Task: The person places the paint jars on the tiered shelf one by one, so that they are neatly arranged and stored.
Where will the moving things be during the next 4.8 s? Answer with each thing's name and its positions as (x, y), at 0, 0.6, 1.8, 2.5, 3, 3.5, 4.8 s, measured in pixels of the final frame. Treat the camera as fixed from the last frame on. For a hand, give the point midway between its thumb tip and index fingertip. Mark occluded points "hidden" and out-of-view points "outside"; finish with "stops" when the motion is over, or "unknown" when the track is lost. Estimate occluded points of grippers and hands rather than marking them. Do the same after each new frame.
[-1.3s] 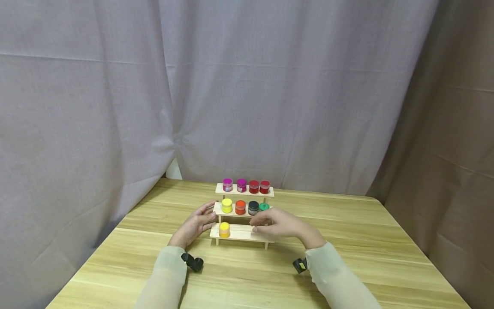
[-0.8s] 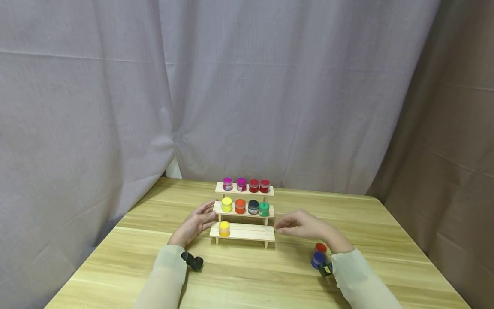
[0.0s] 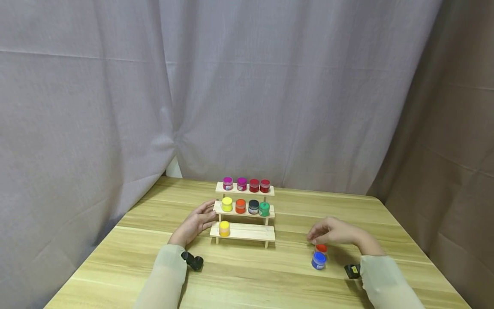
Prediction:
orange-red paint jar: (321, 250) (321, 249) (311, 243) (298, 236) (289, 234) (280, 231) (249, 233)
right hand: (318, 239) (329, 247) (318, 239) (304, 234) (296, 233) (288, 230) (256, 232)

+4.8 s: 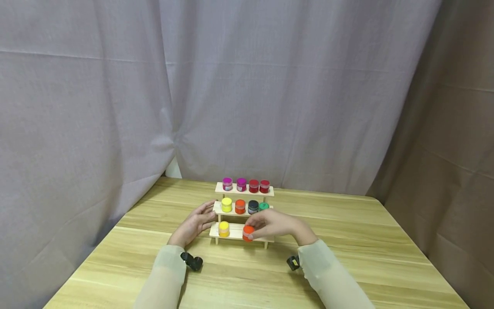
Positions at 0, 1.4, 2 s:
orange-red paint jar: (249, 233) (238, 231) (239, 231)
right hand: (256, 232) (247, 226) (251, 224)

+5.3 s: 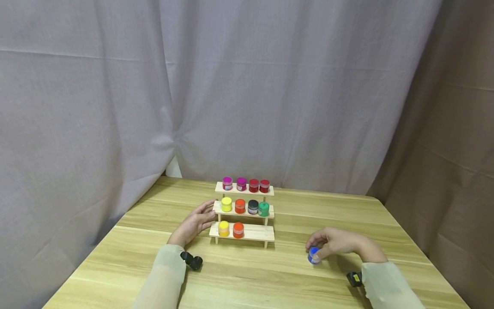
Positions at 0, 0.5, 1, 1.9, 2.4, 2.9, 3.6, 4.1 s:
blue paint jar: (314, 255) (310, 251) (306, 247) (301, 241) (290, 235) (275, 232) (257, 231) (254, 231)
right hand: (319, 253) (316, 249) (312, 245) (306, 238) (296, 233) (280, 232) (264, 232) (260, 231)

